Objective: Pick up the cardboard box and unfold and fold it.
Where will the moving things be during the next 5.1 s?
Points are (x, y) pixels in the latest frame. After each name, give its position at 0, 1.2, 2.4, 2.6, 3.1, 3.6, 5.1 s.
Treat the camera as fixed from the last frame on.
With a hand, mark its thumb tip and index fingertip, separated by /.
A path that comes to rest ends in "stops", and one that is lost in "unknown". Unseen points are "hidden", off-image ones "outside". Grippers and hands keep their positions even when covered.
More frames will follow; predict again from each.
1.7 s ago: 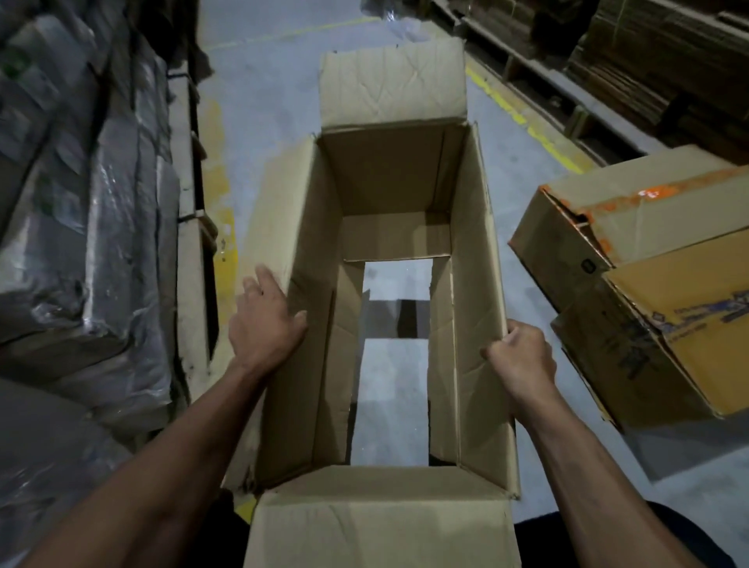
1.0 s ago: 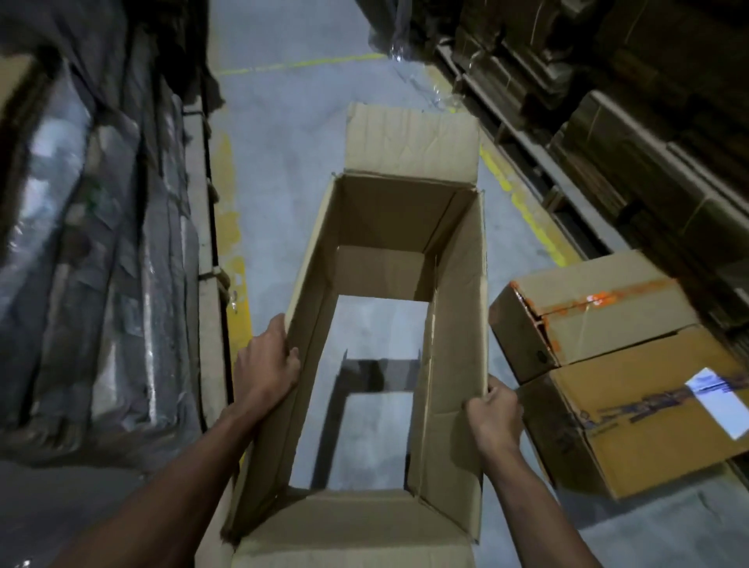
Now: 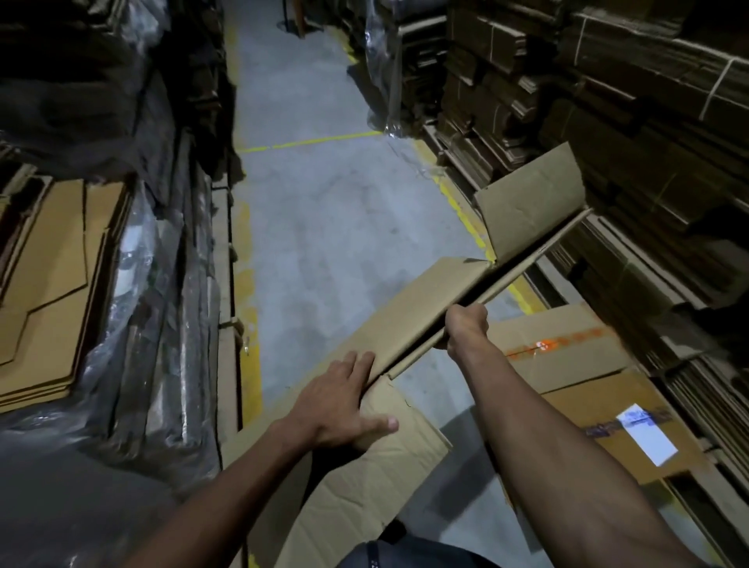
brown cardboard box marked 'boAt': (410, 340) (380, 284) (348, 276) (366, 290) (396, 333) (406, 360) (191, 258)
left hand: (397, 422)/(373, 353) (357, 293)/(345, 310) (313, 261)/(311, 268) (314, 286)/(315, 287) (332, 349)/(336, 357) (258, 384)/(287, 410) (102, 314)/(118, 331)
right hand: (453, 317)/(452, 312) (438, 356)/(460, 357) (410, 312)/(412, 310) (420, 314)/(422, 310) (428, 338)/(439, 335) (437, 377)/(442, 369) (333, 336)/(329, 349)

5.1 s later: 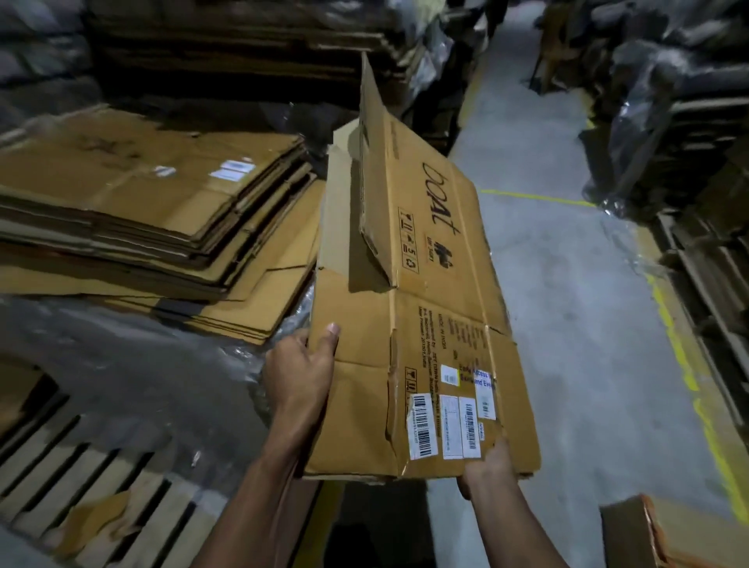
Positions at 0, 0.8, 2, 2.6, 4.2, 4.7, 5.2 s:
brown cardboard box marked 'boAt': (415, 305) (190, 162) (186, 128) (162, 134) hidden hidden hidden
tan cardboard box with orange Mi tape: (679, 536) (679, 536) (679, 536) (679, 536) (679, 536) (679, 536) outside
left hand: (330, 319)/(331, 336) (183, 237)/(180, 251) (215, 192)/(169, 189) (226, 198)/(198, 194) outside outside/(736, 512) (718, 531)/(691, 497)
right hand: (487, 422)/(474, 432) (299, 224)/(299, 208) (236, 177)/(261, 163) (284, 194)/(299, 189) outside outside outside

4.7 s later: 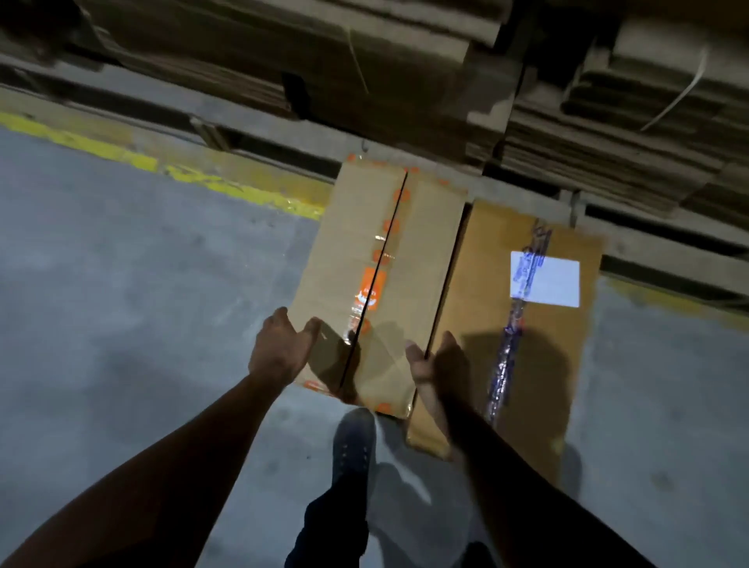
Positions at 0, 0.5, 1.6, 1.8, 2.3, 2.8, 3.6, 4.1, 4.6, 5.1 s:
tan cardboard box with orange Mi tape: (372, 287) (371, 276) (329, 360) (319, 457) outside outside outside outside outside outside
left hand: (314, 318)/(286, 315) (314, 298)/(279, 298) (268, 376)/(236, 419) (250, 492)/(220, 546) outside outside outside outside outside outside
right hand: (401, 336)/(437, 337) (391, 321)/(432, 316) (373, 371)/(404, 367) (368, 456)/(400, 434) outside outside outside outside outside outside

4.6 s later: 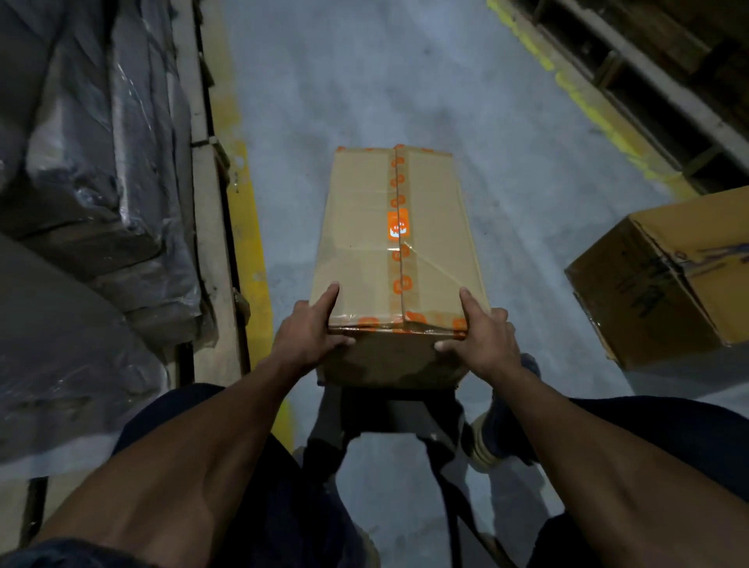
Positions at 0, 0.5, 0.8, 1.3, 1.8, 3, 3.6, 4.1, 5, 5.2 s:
tan cardboard box with orange Mi tape: (396, 258) (410, 315) (419, 293) (438, 245) (440, 231) (400, 324) (402, 285) (401, 300) (401, 309) (401, 307)
left hand: (354, 338)/(331, 280) (353, 220)/(308, 182) (358, 210)/(320, 148) (354, 362)/(343, 228) (360, 320)/(348, 208) (340, 211)/(309, 212) (345, 278)/(318, 291) (356, 288)/(328, 296) (408, 316)/(392, 303) (387, 304)/(366, 292)
right hand: (435, 341)/(467, 284) (492, 231)/(528, 198) (508, 185)/(539, 164) (512, 162)/(550, 128) (479, 350)/(537, 236) (488, 228)/(533, 213) (448, 304)/(482, 301) (442, 291)/(469, 291) (439, 310)/(469, 306) (440, 309)/(470, 306)

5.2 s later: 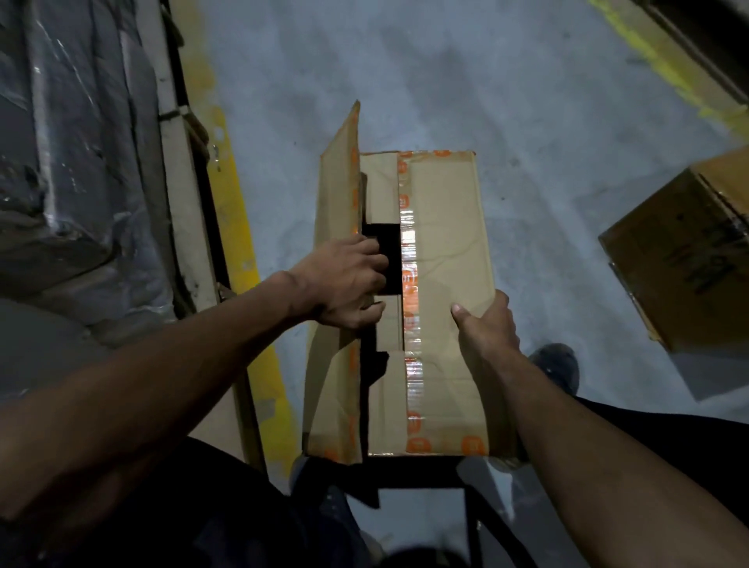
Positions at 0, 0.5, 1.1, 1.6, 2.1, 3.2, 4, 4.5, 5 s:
tan cardboard box with orange Mi tape: (404, 305) (376, 306) (400, 305) (397, 307) (413, 311) (401, 272) (391, 272) (388, 294) (389, 276)
left hand: (384, 308)/(358, 293) (293, 303)/(281, 279) (318, 319)/(306, 334) (317, 321)/(303, 335) (321, 323)/(305, 335) (327, 280)/(297, 272) (406, 293)/(378, 328) (434, 435)/(408, 395) (416, 417)/(404, 403)
right hand: (452, 301)/(488, 294) (455, 303)/(488, 295) (454, 306)/(493, 287) (398, 318)/(402, 289) (545, 286)/(555, 261) (484, 271)/(494, 273) (491, 311)/(507, 310) (485, 323)/(508, 304) (488, 325)/(503, 305)

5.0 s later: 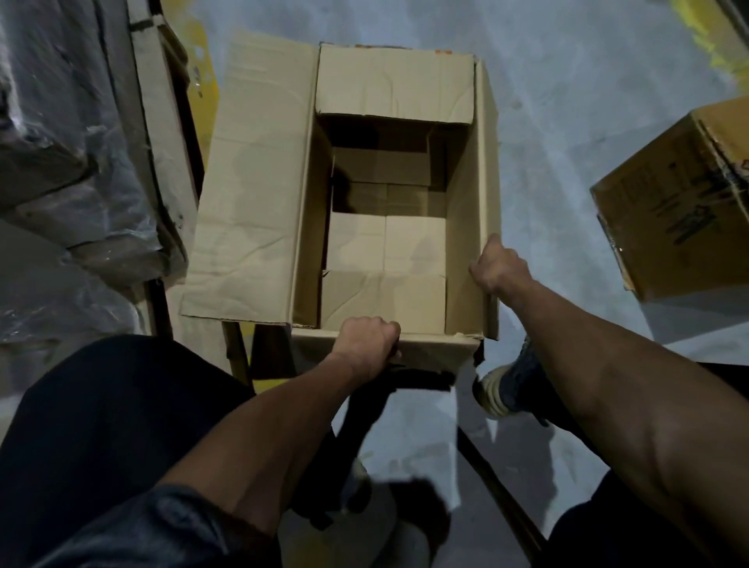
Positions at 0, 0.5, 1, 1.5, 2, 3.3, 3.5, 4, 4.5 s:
tan cardboard box with orange Mi tape: (380, 211) (376, 239) (374, 240) (375, 217) (386, 182) (379, 225) (378, 229) (382, 223) (399, 204)
left hand: (400, 345)/(388, 334) (412, 367)/(382, 337) (378, 149)/(390, 169) (390, 107)/(389, 109) (405, 56)/(396, 22) (317, 208)/(299, 176) (304, 237)/(281, 204) (303, 266)/(283, 261) (295, 232)/(293, 230)
right hand: (474, 263)/(491, 245) (471, 287)/(495, 264) (465, 186)/(508, 154) (466, 183)/(502, 150) (468, 175)/(500, 146) (459, 240)/(497, 189) (459, 272)/(501, 226) (461, 270)/(477, 250) (510, 225)/(517, 210)

